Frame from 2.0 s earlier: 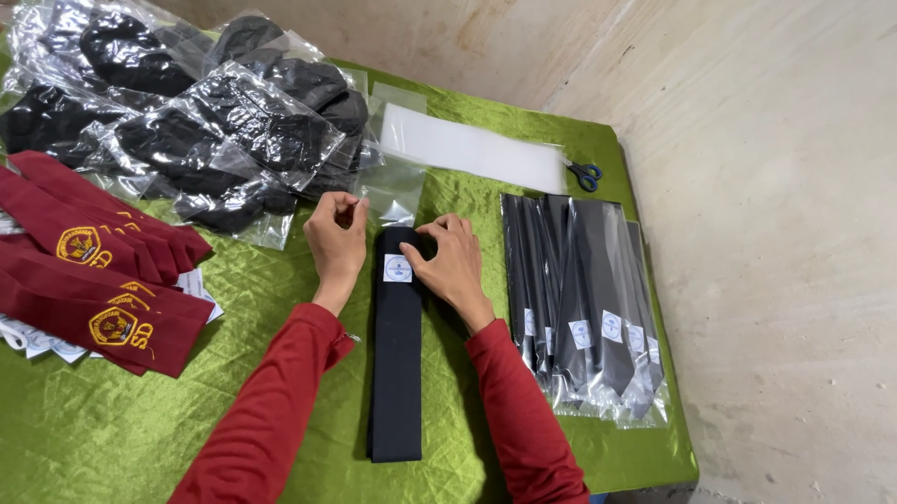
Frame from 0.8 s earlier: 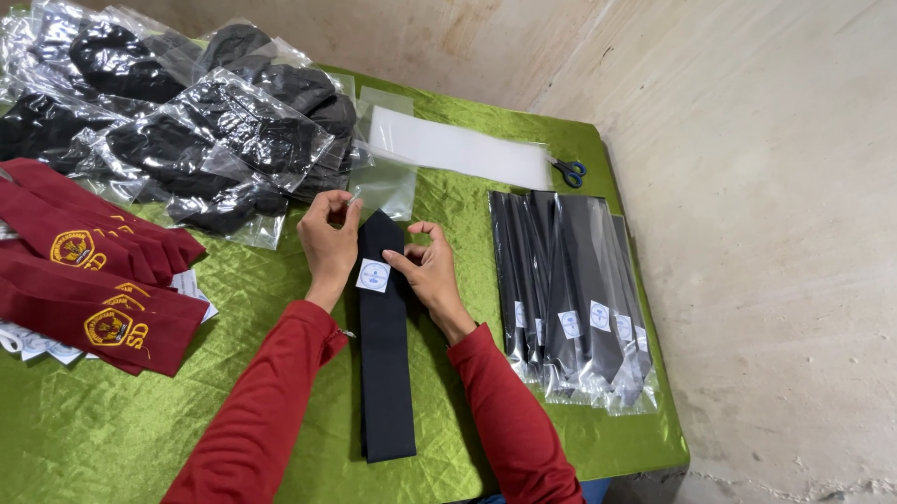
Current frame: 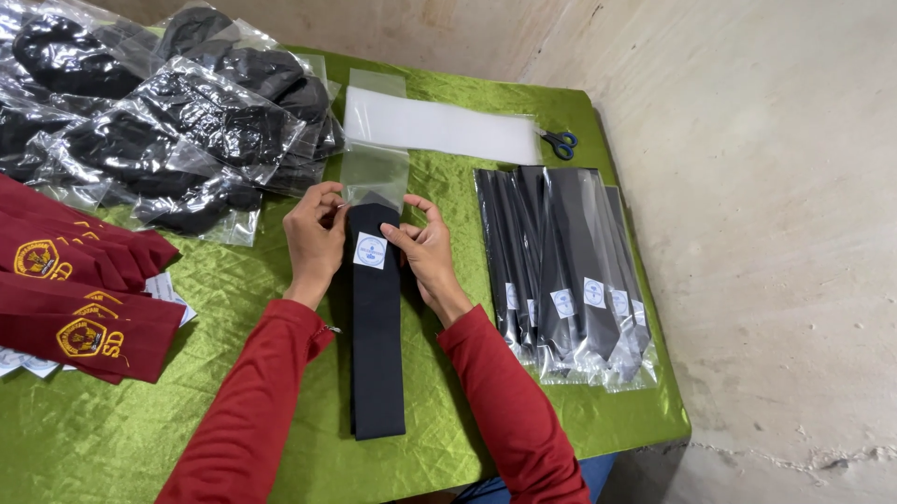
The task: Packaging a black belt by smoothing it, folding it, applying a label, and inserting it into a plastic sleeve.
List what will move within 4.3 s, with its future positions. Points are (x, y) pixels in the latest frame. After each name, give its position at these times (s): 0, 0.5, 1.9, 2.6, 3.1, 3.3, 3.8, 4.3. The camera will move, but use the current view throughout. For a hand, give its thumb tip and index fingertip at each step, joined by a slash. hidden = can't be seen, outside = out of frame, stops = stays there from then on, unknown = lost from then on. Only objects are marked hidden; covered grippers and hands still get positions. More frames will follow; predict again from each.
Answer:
clear plastic sleeve: (376, 143) (376, 146) (367, 164) (368, 169) (374, 215) (376, 233) (379, 272) (376, 294)
left hand: (347, 206)/(340, 189) (349, 221)/(346, 191) (359, 224)/(338, 185) (363, 223)/(343, 185) (376, 261)/(353, 214) (374, 289)/(354, 243) (370, 349)/(360, 304) (368, 379)/(361, 330)
right hand: (387, 227)/(407, 204) (392, 221)/(411, 202) (371, 264)/(371, 245) (368, 287)/(376, 261) (358, 437)/(358, 390) (373, 422)/(366, 397) (376, 408)/(387, 398) (380, 416)/(391, 401)

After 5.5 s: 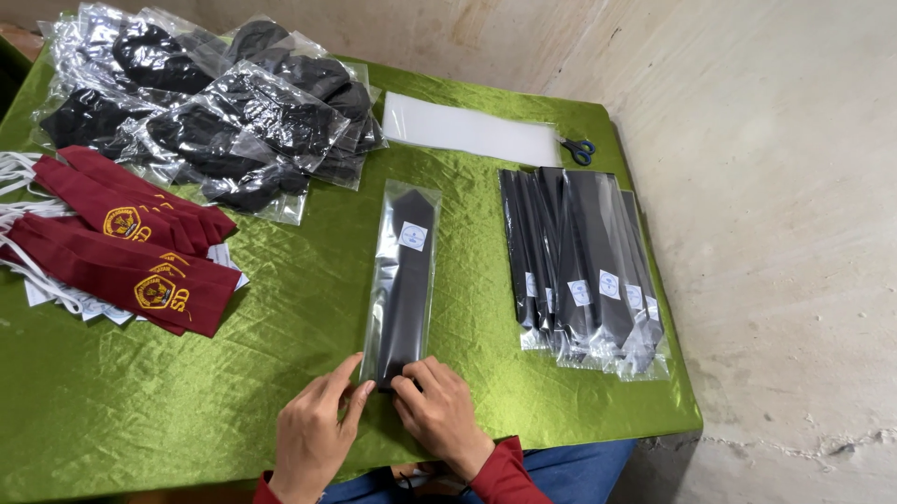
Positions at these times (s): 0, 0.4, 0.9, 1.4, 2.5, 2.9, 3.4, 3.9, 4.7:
left hand: (370, 388)/(358, 355) (382, 409)/(383, 377) (406, 429)/(385, 377) (407, 431)/(386, 377) (381, 391)/(391, 383) (383, 415)/(384, 389) (421, 457)/(391, 388) (422, 462)/(392, 387) (386, 399)/(400, 387)
right hand: (397, 384)/(399, 386) (397, 398)/(388, 385) (372, 364)/(363, 318) (381, 274)/(382, 231) (407, 296)/(401, 271) (371, 414)/(350, 380) (370, 344)/(358, 301) (381, 246)/(378, 210) (429, 237)/(428, 220)

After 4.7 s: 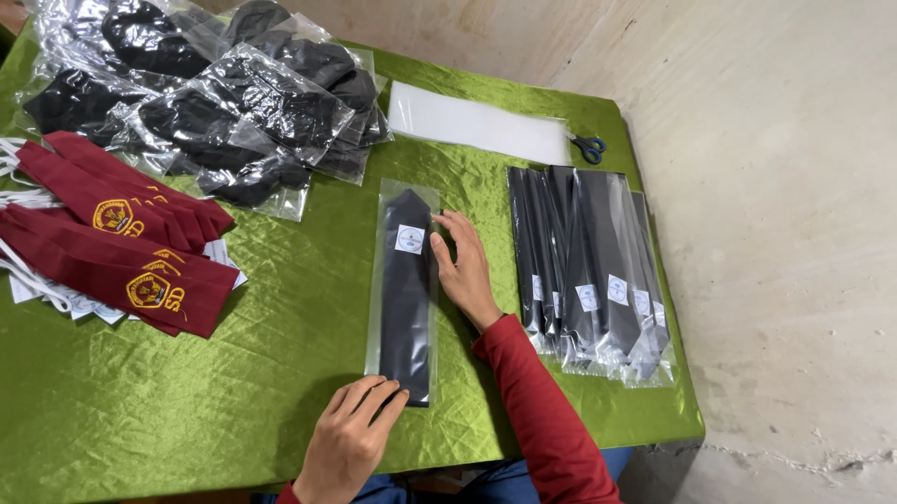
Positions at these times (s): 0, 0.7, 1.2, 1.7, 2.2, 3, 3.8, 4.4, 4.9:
black necktie with white label: (406, 297) (413, 309) (350, 218) (370, 220) (367, 211) (373, 240) (365, 243) (373, 241) (398, 268)
clear plastic sleeve: (405, 290) (412, 302) (342, 214) (362, 213) (359, 207) (365, 239) (359, 241) (366, 240) (392, 268)
left hand: (387, 404)/(402, 391) (406, 234)/(403, 223) (290, 200)/(285, 203) (385, 211)/(377, 194) (325, 191)/(315, 167) (411, 260)/(418, 220) (423, 264)/(420, 229) (419, 247)/(416, 213) (370, 250)/(370, 235)
right hand: (435, 237)/(434, 218) (411, 250)/(413, 221) (432, 246)/(434, 212) (480, 220)/(469, 204) (461, 235)/(476, 197) (446, 232)/(451, 194) (443, 232)/(460, 206) (461, 222)/(458, 219) (481, 235)/(501, 195)

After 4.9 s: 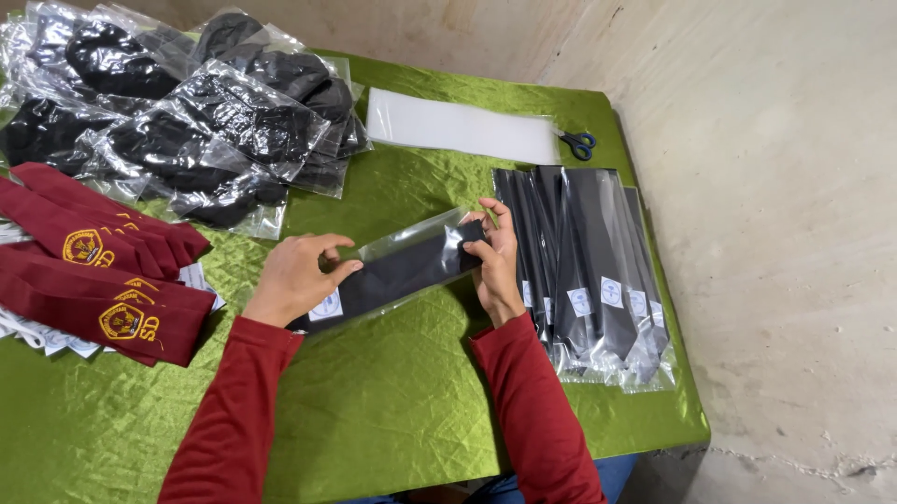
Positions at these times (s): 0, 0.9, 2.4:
black necktie with white label: (381, 281) (398, 284) (610, 263)
clear plastic sleeve: (376, 281) (394, 291) (611, 270)
left hand: (352, 265)/(353, 249) (379, 249)/(386, 228) (378, 238)/(392, 237)
right hand: (465, 243)/(484, 201) (384, 264)/(396, 251) (623, 241)/(632, 224)

